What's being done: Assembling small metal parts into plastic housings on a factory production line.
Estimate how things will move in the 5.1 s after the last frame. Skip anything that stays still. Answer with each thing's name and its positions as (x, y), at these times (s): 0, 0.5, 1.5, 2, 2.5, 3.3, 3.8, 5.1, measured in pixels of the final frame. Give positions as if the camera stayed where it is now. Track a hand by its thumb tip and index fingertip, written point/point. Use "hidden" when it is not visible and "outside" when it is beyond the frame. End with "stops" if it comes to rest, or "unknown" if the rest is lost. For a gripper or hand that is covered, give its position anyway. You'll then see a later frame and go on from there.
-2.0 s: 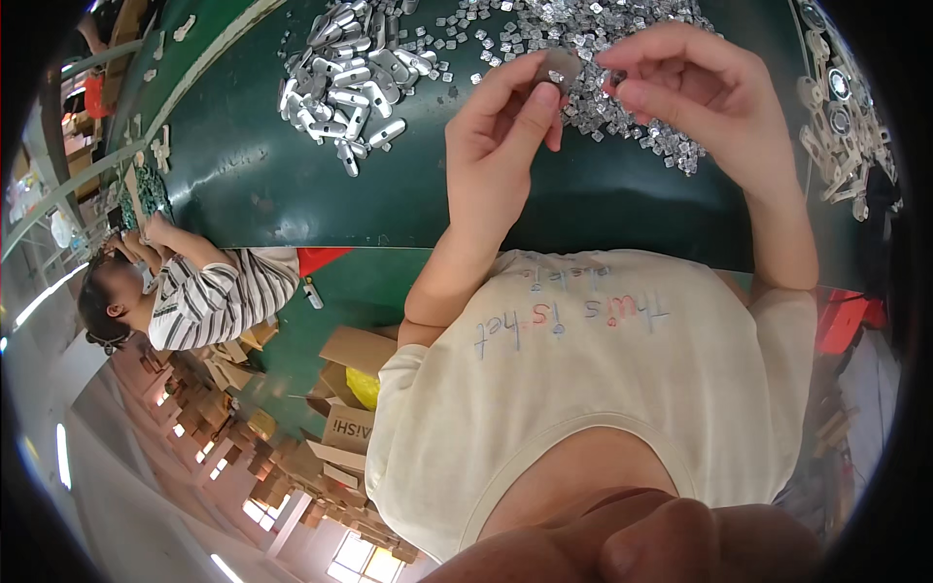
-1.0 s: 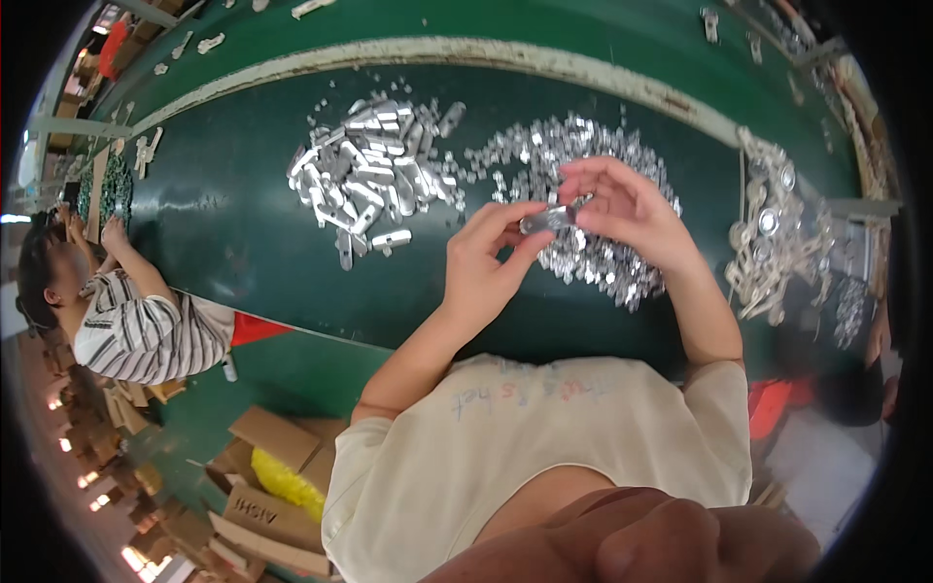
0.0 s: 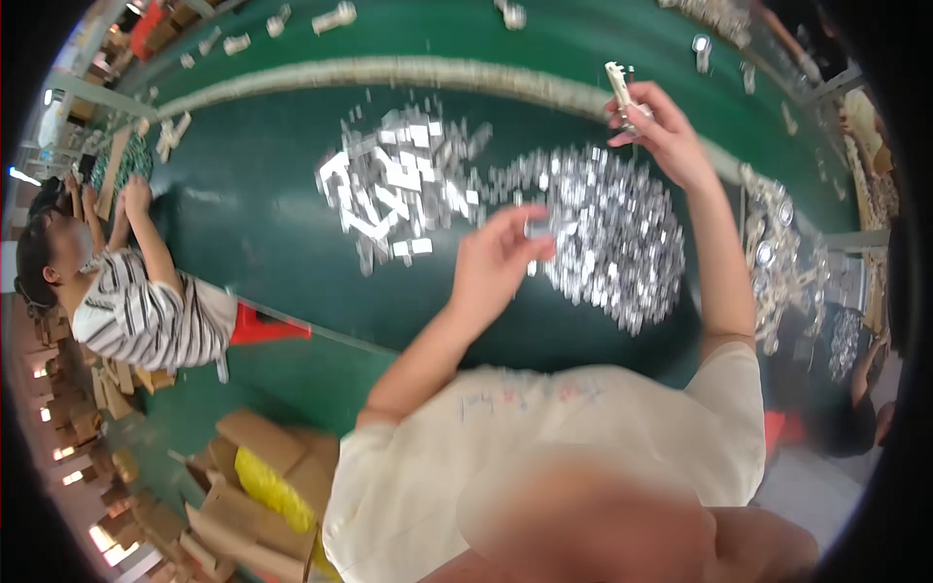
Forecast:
oblong silver cover plate: (536, 227) (597, 264) hidden hidden hidden hidden hidden hidden
oblong silver cover plate: hidden hidden hidden (475, 220) (473, 233) (573, 255) (588, 265) (535, 214)
cream plastic housing with wires: (624, 99) (606, 266) (576, 237) (572, 59) stops
small square silver button: hidden hidden hidden hidden hidden (617, 262) (593, 268) hidden
left hand: (542, 240)/(542, 214) (571, 285)/(579, 245) (551, 244)/(541, 222) (472, 239)/(465, 211) (484, 242)/(476, 222) (563, 243)/(571, 242) (576, 269)/(574, 252) (535, 230)/(530, 207)
right hand: (631, 108)/(618, 99) (615, 280)/(617, 248) (575, 243)/(586, 222) (597, 213)/(592, 179) (623, 204)/(621, 194) (627, 272)/(611, 241) (614, 300)/(611, 273) (586, 16)/(599, 6)

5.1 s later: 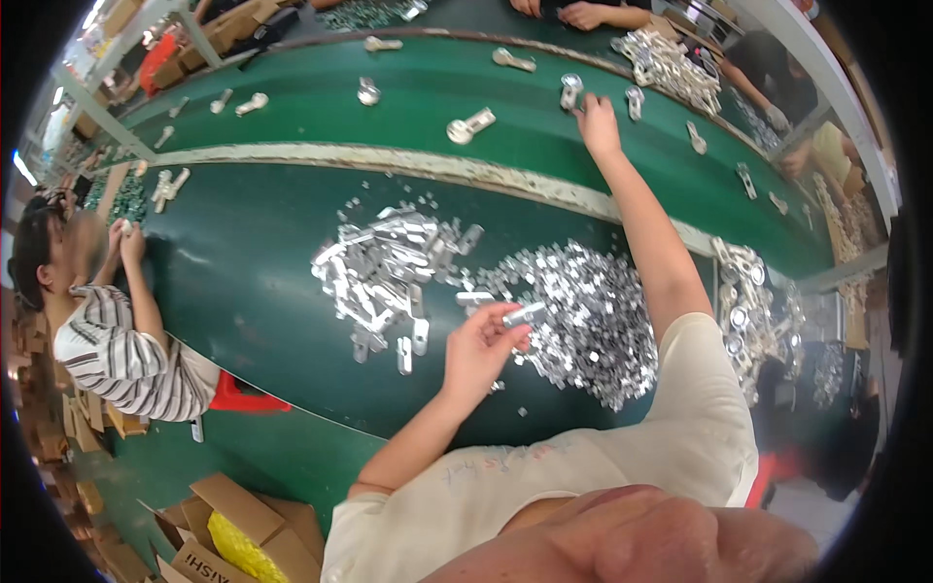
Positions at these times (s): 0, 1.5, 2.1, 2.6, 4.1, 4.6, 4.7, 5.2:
oblong silver cover plate: (523, 313) (558, 346) (587, 362) hidden hidden hidden hidden hidden
cream plastic housing with wires: (570, 92) (599, 336) (592, 360) (582, 359) (599, 132) stops
left hand: (524, 329)/(519, 307) (550, 364)/(550, 329) (570, 380)/(570, 341) (544, 349)/(540, 336) unknown
right hand: (572, 109)/(584, 98) (621, 357)/(622, 326) (605, 377)/(606, 348) (578, 365)/(590, 348) unknown

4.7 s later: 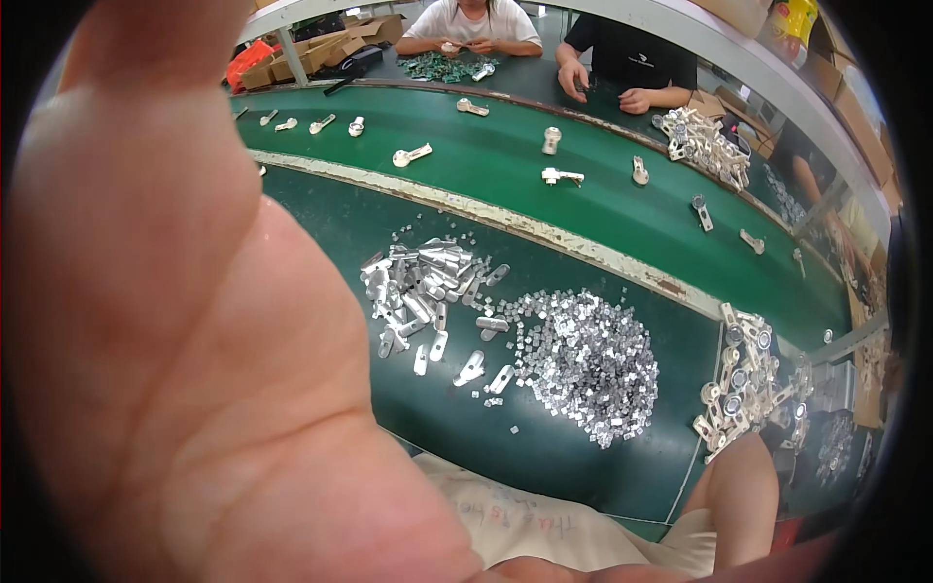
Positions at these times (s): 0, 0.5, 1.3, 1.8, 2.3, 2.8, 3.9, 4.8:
oblong silver cover plate: (469, 367) (469, 367) (469, 367) (469, 367) (469, 367) (476, 360) (514, 362) (545, 367)

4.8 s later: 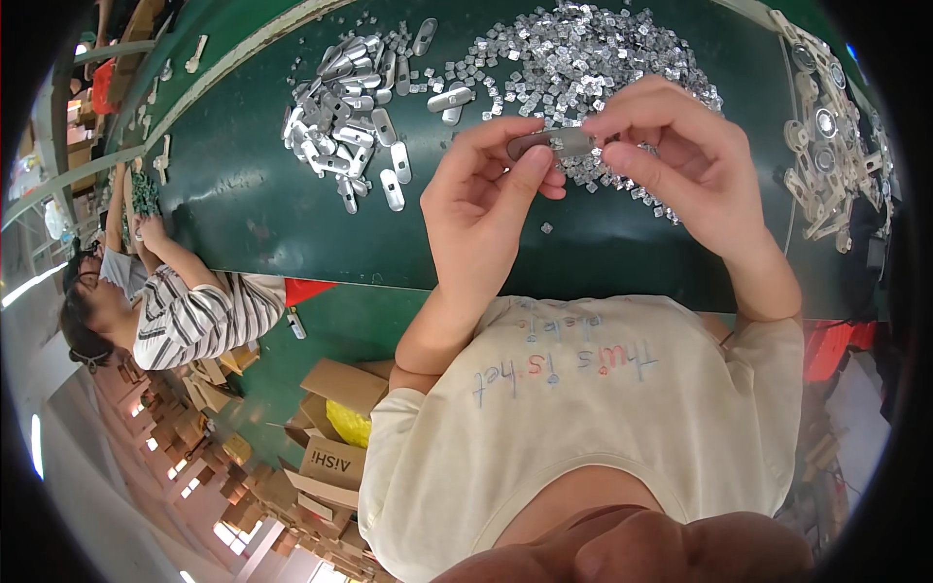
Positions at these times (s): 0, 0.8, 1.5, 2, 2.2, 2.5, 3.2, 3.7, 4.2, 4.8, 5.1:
oblong silver cover plate: (551, 144) (544, 139) (582, 146) (490, 102) (475, 101) (490, 101) (497, 104) (494, 104) (567, 138) hidden hidden
cream plastic housing with wires: hidden hidden hidden hidden hidden outside outside (556, 1) (556, 149) (537, 162) (642, 175)
small square silver button: (557, 144) (550, 137) (583, 143) hidden hidden hidden hidden (499, 101) hidden hidden hidden
left hand: (539, 156)/(534, 128) (536, 157)/(525, 122) (577, 172)/(569, 129) (492, 123)/(470, 97) (480, 118)/(459, 97) (496, 120)/(477, 101) (498, 121)/(483, 98) (496, 130)/(470, 95) (536, 171)/(518, 117) (514, 156)/(499, 130) (455, 128)/(446, 118)
right hand: (616, 154)/(605, 137) (622, 126)/(594, 95) (602, 154)/(600, 132) (511, 9)/outside outside outside outside outside (603, 165)/(579, 109) (572, 181)/(555, 122) (517, 154)/(522, 127)

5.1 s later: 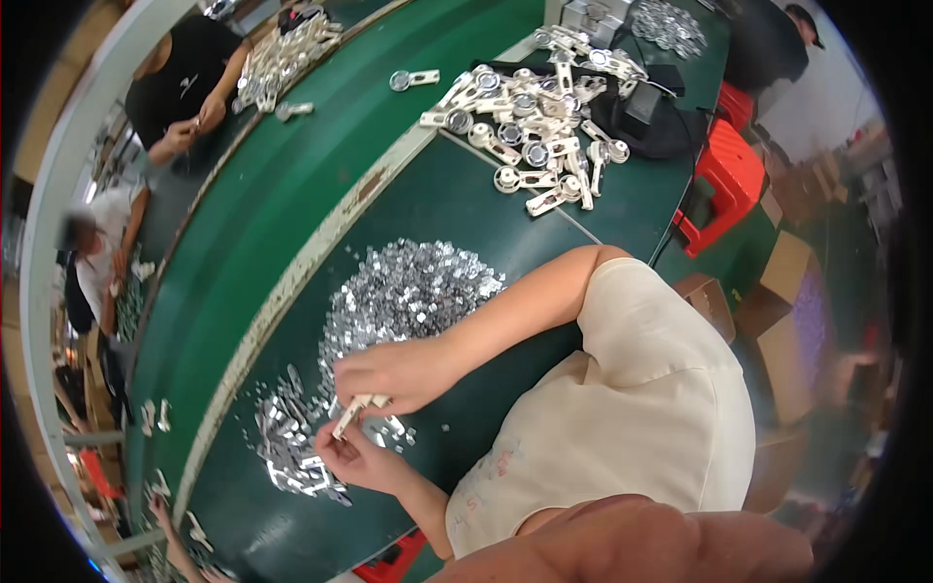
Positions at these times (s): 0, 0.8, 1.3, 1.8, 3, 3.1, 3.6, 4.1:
oblong silver cover plate: hidden (381, 428) (368, 427) (343, 426) (364, 390) (363, 392) (353, 384) (325, 407)
cream plastic housing with wires: (357, 412) (259, 211) hidden hidden hidden hidden hidden hidden
left hand: (343, 422)/(334, 421) (397, 427)/(374, 426) (377, 425)/(364, 430) (348, 428)/(342, 425) (365, 405)/(352, 398) (367, 403)/(352, 396) (363, 396)/(347, 391) (340, 411)/(336, 408)
right hand: (371, 415)/(357, 404) (361, 310)/(348, 285) (385, 293)/(380, 286) (365, 318)/(360, 314) (390, 383)/(369, 378) (390, 373)/(369, 372) (395, 388)/(377, 392) (387, 379)/(368, 376)

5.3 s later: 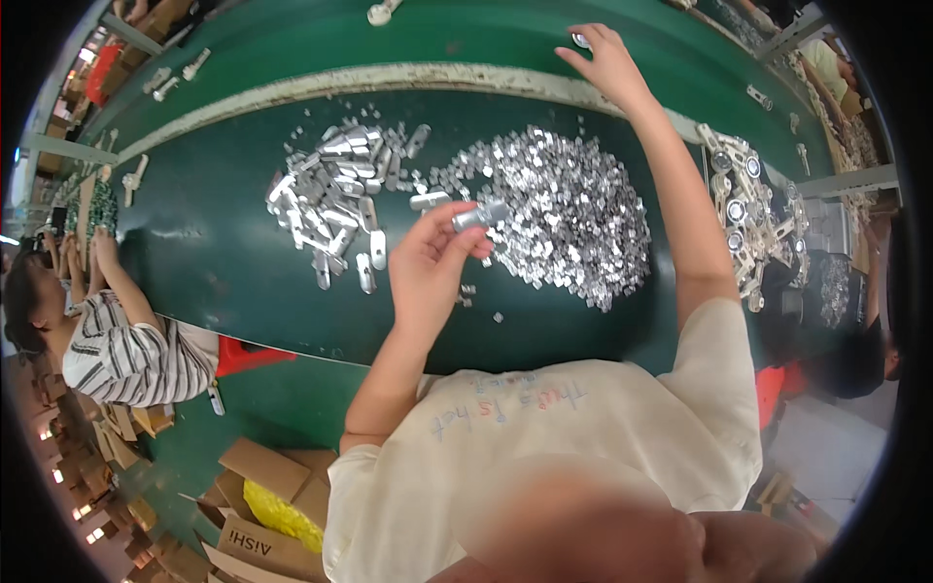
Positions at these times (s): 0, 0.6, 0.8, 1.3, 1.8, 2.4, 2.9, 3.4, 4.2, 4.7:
oblong silver cover plate: (480, 217) (478, 219) (529, 229) (554, 258) hidden hidden hidden hidden hidden hidden
oblong silver cover plate: (430, 200) (430, 200) (430, 200) (430, 200) (430, 200) (430, 200) (434, 208) (504, 223) (548, 238) (539, 233)
cream plastic housing with wires: (582, 39) (581, 115) (599, 215) (571, 257) (561, 247) (571, 57) hidden hidden hidden hidden
left hand: (476, 230)/(472, 205) (474, 238)/(470, 212) (517, 249)/(510, 212) (534, 283)/(533, 239) (519, 250)/(507, 234) (417, 211)/(410, 194) (424, 208)/(419, 197) (501, 236)/(493, 205) (537, 257)/(526, 220) (535, 252)/(521, 217)
right hand: (561, 51)/(571, 27) (628, 117)/(583, 90) (583, 248)/(602, 189) (566, 281)/(572, 237) (551, 259)/(560, 232) (580, 48)/(575, 51) (562, 186)/(563, 180) (588, 179)/(575, 159) (595, 259)/(588, 243) (586, 229)/(576, 212)

